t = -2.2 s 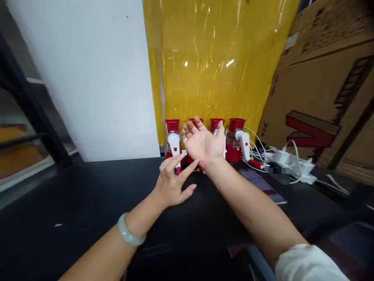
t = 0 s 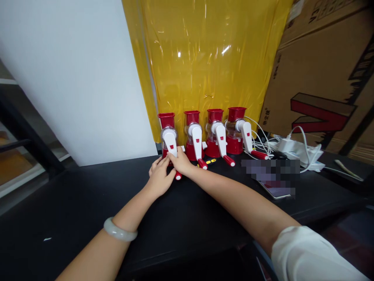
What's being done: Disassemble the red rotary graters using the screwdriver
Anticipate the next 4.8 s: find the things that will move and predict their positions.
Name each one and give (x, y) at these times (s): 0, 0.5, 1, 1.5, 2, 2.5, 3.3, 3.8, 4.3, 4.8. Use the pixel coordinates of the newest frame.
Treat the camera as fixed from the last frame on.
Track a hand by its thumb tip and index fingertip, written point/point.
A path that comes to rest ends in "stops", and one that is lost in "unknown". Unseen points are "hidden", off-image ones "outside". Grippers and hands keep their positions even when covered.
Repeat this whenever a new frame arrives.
red grater base with white knob: (168, 155) (167, 154) (168, 159) (175, 154) (170, 150) (158, 147) (170, 189) (181, 199) stops
clear plastic grater housing: (167, 134) (167, 133) (165, 135) (165, 135) (163, 134) (153, 126) (178, 153) (179, 161) stops
red food pusher: (167, 120) (167, 120) (165, 120) (162, 121) (158, 120) (147, 109) (183, 127) (175, 136) (188, 100) (153, 96)
white crank handle with red grip: (172, 148) (172, 146) (169, 150) (165, 160) (157, 157) (141, 152) (138, 171) (146, 185) stops
metal grating drum: hidden hidden hidden hidden (164, 135) (155, 124) (178, 152) (180, 162) stops
left hand: (174, 167)/(172, 155) (174, 169)/(174, 156) (166, 159)/(154, 146) (175, 140)/(153, 128) (167, 135)/(154, 125) (156, 128)/(144, 114) (170, 158)/(178, 128) (170, 167)/(182, 134) (179, 141)/(173, 104) (165, 118)/(133, 70)
right hand: (167, 153)/(173, 152) (167, 153)/(173, 153) (164, 157)/(170, 156) (161, 163)/(163, 159) (158, 166)/(159, 163) (156, 163)/(156, 156) (172, 128)/(173, 106) (163, 139)/(164, 118) (183, 91)/(188, 74) (156, 131)/(158, 69)

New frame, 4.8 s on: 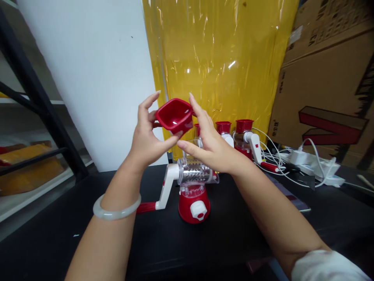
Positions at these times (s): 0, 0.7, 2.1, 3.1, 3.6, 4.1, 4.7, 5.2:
red grater base with white knob: (194, 205) (194, 205) (194, 205) (203, 208) (192, 208) (206, 189) (171, 191) (157, 203)
clear plastic grater housing: (195, 169) (206, 162) (199, 162) (200, 163) (190, 162) (220, 139) (171, 151) (158, 160)
red food pusher: (175, 116) (167, 162) stops
white crank handle with red grip: (165, 192) (165, 192) (165, 192) (170, 182) (161, 174) (123, 171) (142, 189) (137, 196)
metal grating drum: (195, 173) (208, 168) (199, 167) (200, 167) (190, 165) (217, 142) (171, 153) (161, 161)
left hand: (182, 132)/(159, 96) (168, 167)/(166, 158) (168, 165)/(159, 151) (182, 162)/(178, 165) (171, 155)/(169, 162) (131, 140)/(132, 149) (158, 171)/(150, 176) (153, 181)/(148, 183)
right hand: (178, 144)/(180, 98) (199, 154)/(194, 140) (186, 149)/(188, 137) (204, 178)/(201, 169) (190, 176)/(192, 170) (221, 152)/(219, 149) (172, 155)/(176, 153) (157, 168)/(163, 163)

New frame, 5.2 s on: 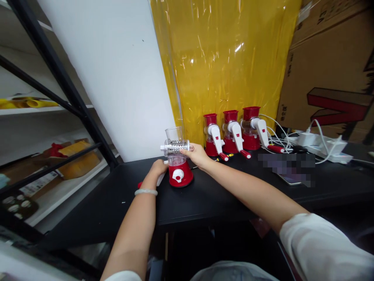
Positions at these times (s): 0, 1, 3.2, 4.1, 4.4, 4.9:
red grater base with white knob: (180, 175) (183, 175) (181, 175) (187, 177) stops
clear plastic grater housing: (176, 145) (180, 149) stops
metal grating drum: (178, 147) (203, 136) (192, 148) stops
left hand: (171, 166)/(167, 167) (164, 151)/(182, 152) (163, 148)/(181, 153) (179, 173)/(186, 162) stops
right hand: (176, 152)/(179, 148) (203, 130)/(204, 131) (191, 121)/(189, 122) (170, 138)/(177, 130) (173, 138)/(177, 131) (174, 140)/(175, 131)

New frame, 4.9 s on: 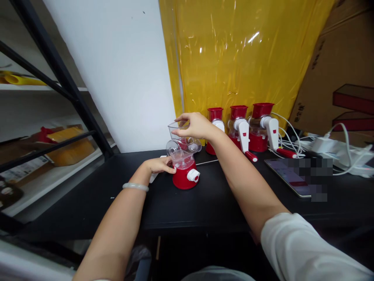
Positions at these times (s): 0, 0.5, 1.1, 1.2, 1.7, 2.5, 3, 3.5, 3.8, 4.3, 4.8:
red grater base with white knob: (185, 176) (185, 176) (185, 173) (187, 174) (144, 142) (143, 150) stops
clear plastic grater housing: (181, 145) (182, 144) (194, 127) (199, 124) (197, 126) (196, 131) (194, 135) (184, 143) (178, 149) (165, 155) (164, 152)
white crank handle with red grip: (153, 177) (153, 177) (153, 177) (153, 177) (153, 177) (153, 177) (153, 177) (155, 171) (154, 170) (140, 156) (141, 155)
left hand: (177, 173)/(188, 160) (177, 173)/(186, 161) (181, 179)/(190, 156) (183, 183)/(191, 159) (150, 143)/(135, 135) (149, 150)/(146, 144) unknown
right hand: (173, 134)/(175, 123) (178, 132)/(176, 126) (200, 103)/(192, 104) (203, 97)/(198, 98) (199, 101)/(200, 98) (194, 112)/(198, 106) (186, 116)/(196, 104) (174, 129)/(183, 117) (167, 136)/(175, 125) (154, 142)/(165, 144) (156, 140)/(167, 140)

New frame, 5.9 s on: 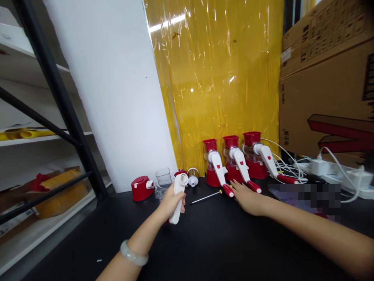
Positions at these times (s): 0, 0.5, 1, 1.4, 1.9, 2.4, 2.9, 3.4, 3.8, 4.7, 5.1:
black and yellow screwdriver: (220, 192) (228, 205) (221, 167) (219, 180) stops
right hand: (238, 197)/(226, 186) (240, 206)/(237, 205) (231, 160)/(234, 165) (225, 173)/(231, 179) (226, 174)/(231, 179) (237, 162)/(232, 171) (228, 168)/(233, 178) (228, 169)/(233, 176) (228, 169)/(234, 176) (227, 173)/(232, 173) (231, 165)/(232, 171)

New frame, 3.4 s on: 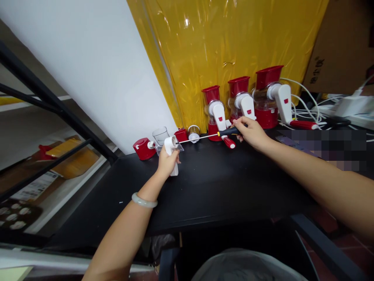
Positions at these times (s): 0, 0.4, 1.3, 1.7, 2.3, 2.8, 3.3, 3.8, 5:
left hand: (179, 151)/(175, 148) (180, 151)/(175, 148) (179, 151)/(174, 150) (179, 151)/(175, 147) (180, 145)/(177, 147) (176, 143)/(176, 147) (176, 143)/(176, 148) (176, 142)/(176, 147) (176, 139)/(177, 148)
right hand: (229, 119)/(235, 128) (229, 120)/(235, 128) (227, 124)/(233, 124) (234, 115)/(234, 122) (233, 116)/(235, 125) (232, 117)/(235, 124) (232, 118)/(235, 123) (231, 118)/(236, 122) (234, 117)/(238, 117)

